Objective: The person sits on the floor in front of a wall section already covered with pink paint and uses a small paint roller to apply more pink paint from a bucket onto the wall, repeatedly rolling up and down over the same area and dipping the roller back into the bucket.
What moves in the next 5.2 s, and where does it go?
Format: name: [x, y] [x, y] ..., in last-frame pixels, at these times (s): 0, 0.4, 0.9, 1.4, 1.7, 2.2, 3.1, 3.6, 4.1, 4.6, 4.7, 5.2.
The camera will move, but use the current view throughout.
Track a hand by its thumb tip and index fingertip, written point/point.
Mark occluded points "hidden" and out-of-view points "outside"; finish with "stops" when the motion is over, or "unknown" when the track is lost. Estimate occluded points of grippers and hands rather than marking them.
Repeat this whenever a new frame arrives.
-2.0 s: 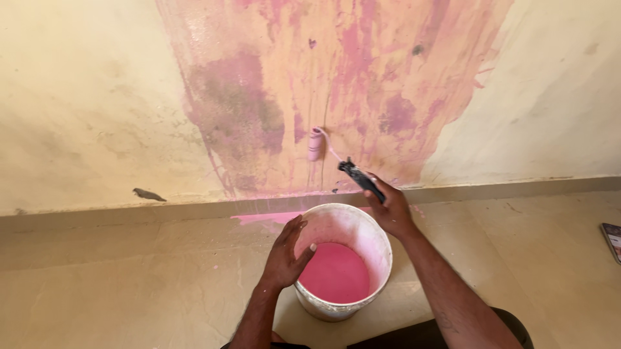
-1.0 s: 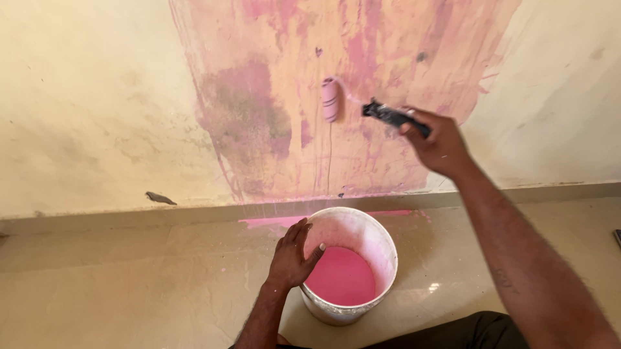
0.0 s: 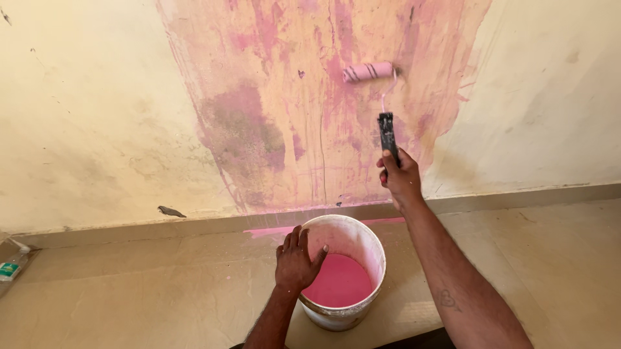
small paint roller with black handle: [385, 116] [374, 30] [370, 113] [371, 146] [390, 55] outside [414, 197] [428, 232] [397, 232] [390, 232] [388, 228] [339, 207]
left hand: [326, 248]/[304, 230] [326, 248]/[304, 229] [326, 248]/[304, 229] [325, 249]/[303, 229] [325, 248]/[303, 229] [326, 249]/[303, 230] [323, 253]/[301, 232] [324, 254]/[302, 233] [325, 254]/[303, 233] [325, 254]/[303, 233] [326, 254]/[303, 233] [334, 258]/[310, 236]
right hand: [386, 150]/[382, 157] [375, 75]/[373, 86] [369, 148]/[367, 156] [376, 174]/[378, 182] [390, 94]/[389, 107] outside [416, 217]/[417, 229] [428, 239]/[426, 238] [395, 234]/[396, 239] [394, 246]/[402, 234] [396, 239]/[400, 234] [343, 204]/[347, 193]

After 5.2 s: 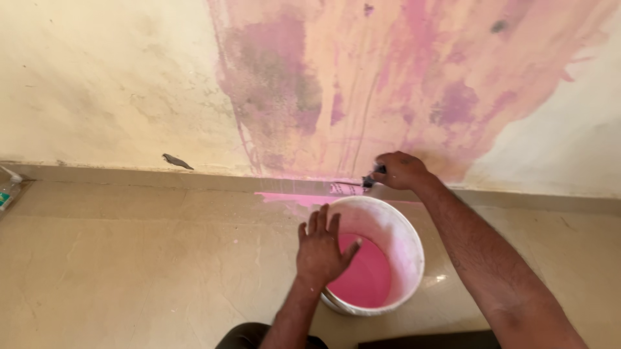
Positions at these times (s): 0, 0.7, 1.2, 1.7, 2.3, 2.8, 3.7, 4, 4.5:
small paint roller with black handle: [367, 181] [264, 195] [329, 192] [335, 199] [355, 188] [384, 128] [440, 50] outside [414, 138]
left hand: [359, 242]/[334, 213] [362, 255]/[342, 216] [366, 253]/[337, 231] [365, 253]/[338, 230] [363, 252]/[337, 230] [359, 246]/[336, 224] [353, 240]/[334, 219] stops
right hand: [373, 179]/[378, 167] [271, 188]/[275, 185] [328, 187]/[332, 179] [333, 192]/[336, 184] [356, 184]/[361, 178] [389, 120]/[394, 114] unknown

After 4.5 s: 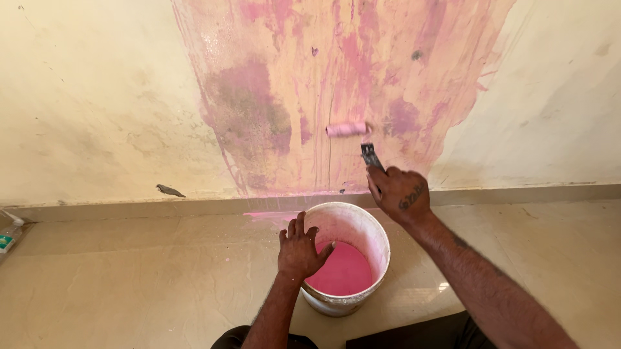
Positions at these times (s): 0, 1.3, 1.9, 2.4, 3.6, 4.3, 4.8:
small paint roller with black handle: [367, 148] [349, 173] [295, 168] [365, 171] [349, 169] [313, 169] [401, 169]
right hand: [370, 178]/[372, 169] [378, 176]/[375, 175] [315, 168]/[315, 166] [392, 176]/[390, 171] [376, 175]/[372, 170] [334, 169]/[333, 164] [428, 172]/[426, 168]

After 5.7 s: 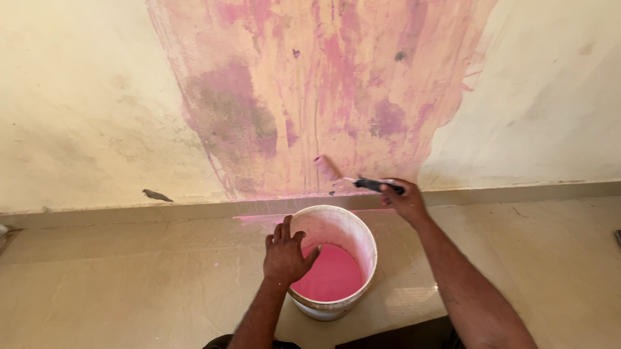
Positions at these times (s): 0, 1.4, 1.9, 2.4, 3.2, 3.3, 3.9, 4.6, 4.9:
small paint roller with black handle: [360, 182] [384, 172] [394, 99] outside [391, 139] [391, 152] [415, 185] [357, 180] [303, 171]
right hand: [380, 184]/[378, 179] [387, 172]/[390, 170] [406, 98]/[413, 97] [422, 52]/[427, 30] [393, 175]/[397, 170] [393, 187]/[397, 186] [424, 208]/[434, 208] [374, 197]/[383, 191] [321, 185]/[331, 178]

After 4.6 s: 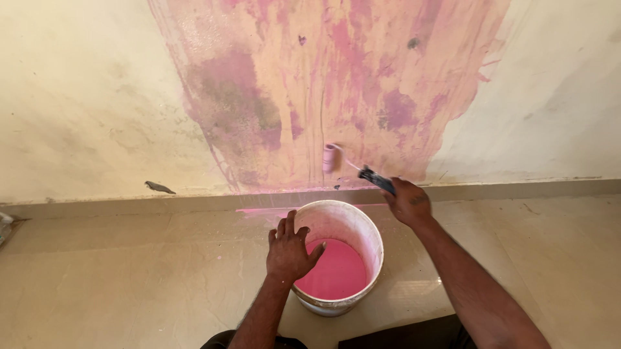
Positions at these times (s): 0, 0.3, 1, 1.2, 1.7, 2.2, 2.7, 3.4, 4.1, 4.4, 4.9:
small paint roller with black handle: [364, 174] [308, 164] [304, 137] [342, 135] [441, 136] [417, 126] [305, 103] [301, 87] [450, 76] [449, 77] [345, 80]
right hand: [381, 191]/[391, 185] [327, 179]/[337, 171] [325, 152]/[337, 141] [364, 152]/[375, 140] [462, 158]/[477, 158] [436, 148]/[448, 147] [328, 125]/[339, 119] [327, 106]/[341, 97] [474, 101]/[492, 91] [474, 100]/[490, 89] [368, 103]/[380, 92]

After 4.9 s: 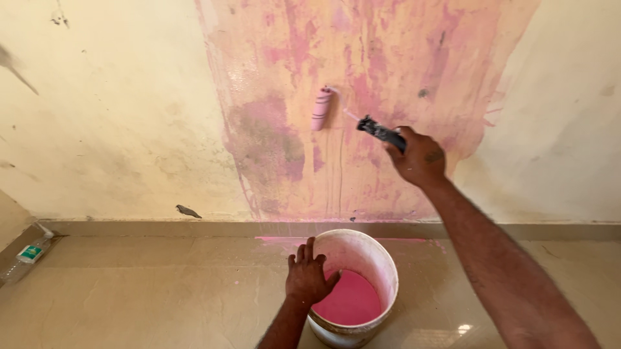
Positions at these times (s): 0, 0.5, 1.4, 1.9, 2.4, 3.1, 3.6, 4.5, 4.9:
small paint roller with black handle: [364, 124] [293, 130] [410, 214] [456, 217] [394, 191] [316, 159] [391, 162] [464, 182] [399, 182]
right hand: [384, 145]/[395, 136] [317, 148]/[326, 137] [430, 231]/[437, 220] [470, 233]/[482, 228] [412, 210]/[419, 202] [336, 174]/[346, 170] [411, 180]/[422, 176] [480, 205]/[490, 206] [417, 204]/[426, 198]

